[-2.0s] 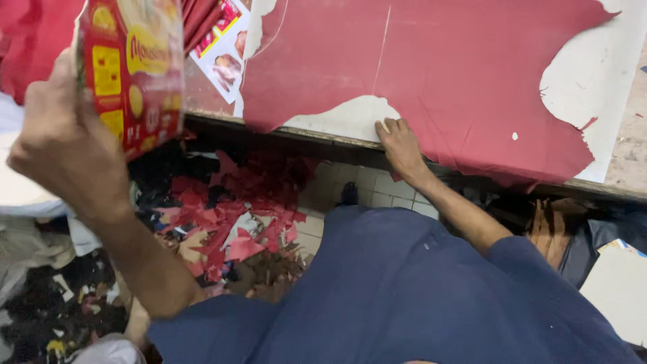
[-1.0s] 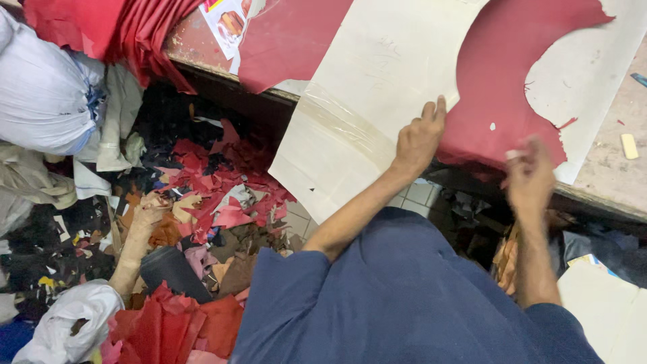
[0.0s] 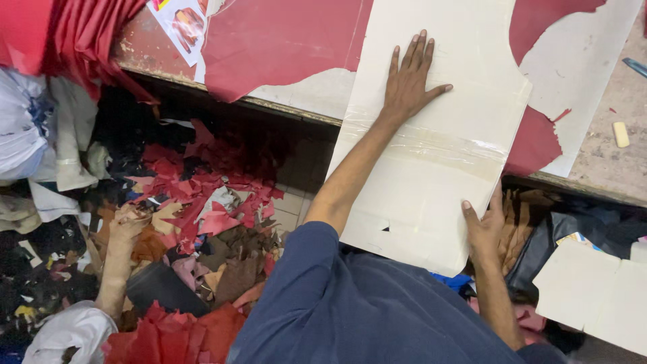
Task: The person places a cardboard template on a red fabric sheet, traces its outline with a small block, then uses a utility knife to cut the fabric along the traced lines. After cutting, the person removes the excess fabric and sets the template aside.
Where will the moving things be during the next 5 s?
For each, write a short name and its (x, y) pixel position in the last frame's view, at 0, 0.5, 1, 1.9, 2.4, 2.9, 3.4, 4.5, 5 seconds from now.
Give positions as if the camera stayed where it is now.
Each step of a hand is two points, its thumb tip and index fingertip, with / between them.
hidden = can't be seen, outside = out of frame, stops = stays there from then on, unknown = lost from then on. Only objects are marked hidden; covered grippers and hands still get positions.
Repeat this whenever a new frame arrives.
cream cardboard template: (435, 106) (438, 119) (442, 120) (436, 125) (422, 120) (416, 115) (427, 108) (434, 109) (425, 104)
left hand: (453, 87)/(430, 38) (443, 91)/(421, 36) (441, 89)/(421, 34) (440, 88)/(417, 32) stops
right hand: (462, 202)/(494, 175) (452, 198)/(483, 170) (451, 195)/(481, 169) (448, 193)/(481, 168) (448, 192)/(478, 168) (449, 192)/(480, 169) (448, 194)/(478, 168) (447, 195)/(479, 170) (448, 196)/(478, 174)

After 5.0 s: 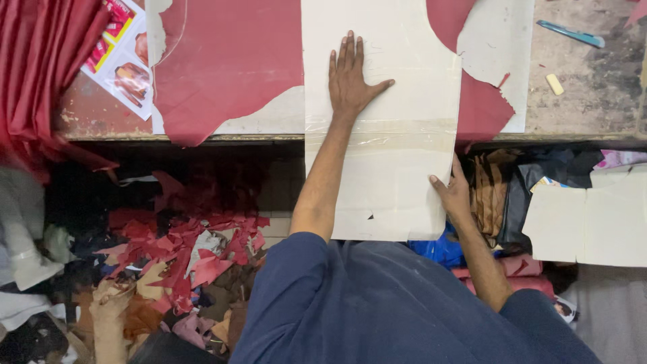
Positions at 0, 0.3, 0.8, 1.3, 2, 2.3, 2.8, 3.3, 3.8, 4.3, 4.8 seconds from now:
cream cardboard template: (380, 99) (379, 88) (368, 46) stops
small yellow chalk block: (554, 84) (554, 84) (554, 82) (549, 84) (438, 32) (388, 16) outside outside outside outside outside
right hand: (431, 177)/(450, 150) (468, 170)/(481, 154) (545, 97)/(552, 70) (548, 88)/(561, 71) (439, 32)/(442, 17) (389, 13)/(387, 1) outside outside outside outside outside

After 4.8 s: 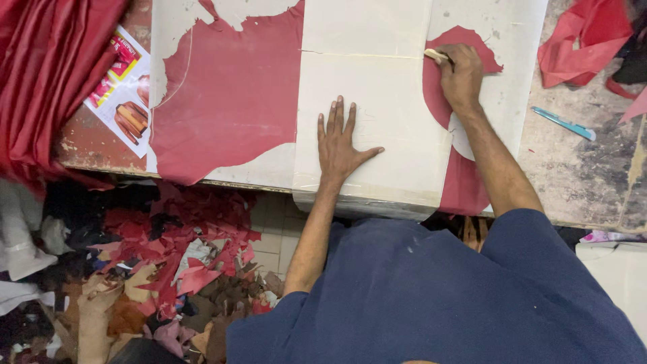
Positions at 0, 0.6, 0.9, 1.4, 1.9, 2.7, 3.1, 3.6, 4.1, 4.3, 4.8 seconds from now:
small yellow chalk block: (435, 56) (423, 66) (421, 66) (418, 66) (415, 67) (429, 67) (421, 55) (440, 125) (452, 138) (453, 133) (450, 176)
right hand: (440, 56)/(439, 49) (424, 72)/(428, 65) (423, 73)/(426, 65) (419, 74)/(424, 66) (417, 75)/(422, 67) (428, 71)/(434, 57) (418, 61)/(422, 50) (446, 129)/(444, 125) (448, 142)/(456, 129) (450, 139)/(455, 129) (445, 180)/(452, 169)

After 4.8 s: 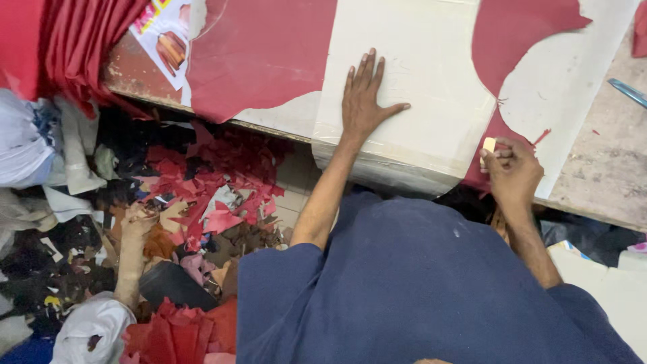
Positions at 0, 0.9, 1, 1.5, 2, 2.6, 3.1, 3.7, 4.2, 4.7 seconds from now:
cream cardboard template: (404, 76) (404, 76) (404, 76) (404, 76) (404, 76) (404, 76) (404, 76) (406, 63) (436, 93) (544, 89)
small yellow chalk block: (488, 148) (498, 113) (497, 113) (499, 116) (487, 123) (334, 77) (357, 87) (447, 196) (516, 163) (543, 154)
left hand: (412, 108)/(381, 55) (410, 107)/(379, 65) (411, 107)/(380, 65) (414, 105)/(381, 63) (411, 105)/(377, 69) (346, 96)/(323, 80) (349, 99)/(325, 79) (345, 109)/(309, 110) (352, 151)/(343, 144) (444, 168)/(439, 140)
right hand: (482, 151)/(494, 139) (514, 125)/(501, 115) (513, 125)/(502, 115) (520, 125)/(500, 115) (494, 126)/(493, 113) (340, 80)/(334, 71) (365, 92)/(361, 82) (451, 199)/(449, 195) (516, 168)/(518, 162) (634, 113)/(641, 103)

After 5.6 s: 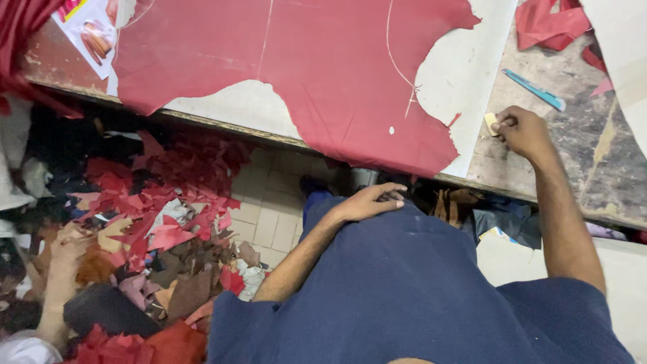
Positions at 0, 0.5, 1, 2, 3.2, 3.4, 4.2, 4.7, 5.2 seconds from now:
blue utility knife: (535, 90) (516, 85) (424, 17) outside outside outside outside (273, 24) (228, 59)
red fabric sheet: (313, 61) (313, 61) (313, 61) (313, 61) (313, 61) (313, 61) (313, 61) (284, 33) (200, 18)
left hand: (400, 206)/(406, 191) (381, 190)/(388, 178) (193, 35)/(192, 24) outside outside outside outside outside unknown
right hand: (495, 126)/(499, 122) (523, 95)/(520, 87) (389, 21)/(388, 8) outside outside outside outside (263, 11)/(256, 1) (213, 45)/(217, 36)

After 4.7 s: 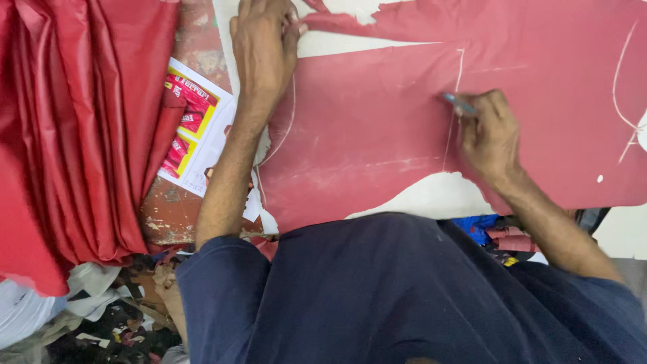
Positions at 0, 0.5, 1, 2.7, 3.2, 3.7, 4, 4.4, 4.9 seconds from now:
blue utility knife: (460, 104) (403, 162) (369, 196) (279, 161) (238, 191) (251, 202) (255, 190) (262, 202) (280, 239)
red fabric sheet: (475, 111) (397, 148) (310, 188) stops
right hand: (472, 109)/(466, 102) (401, 164)/(401, 150) (371, 203)/(367, 179) (274, 161)/(284, 150) (241, 181)/(258, 174) (244, 202)/(252, 190) (255, 193)/(259, 184) (261, 204)/(265, 196) (276, 238)/(283, 228)

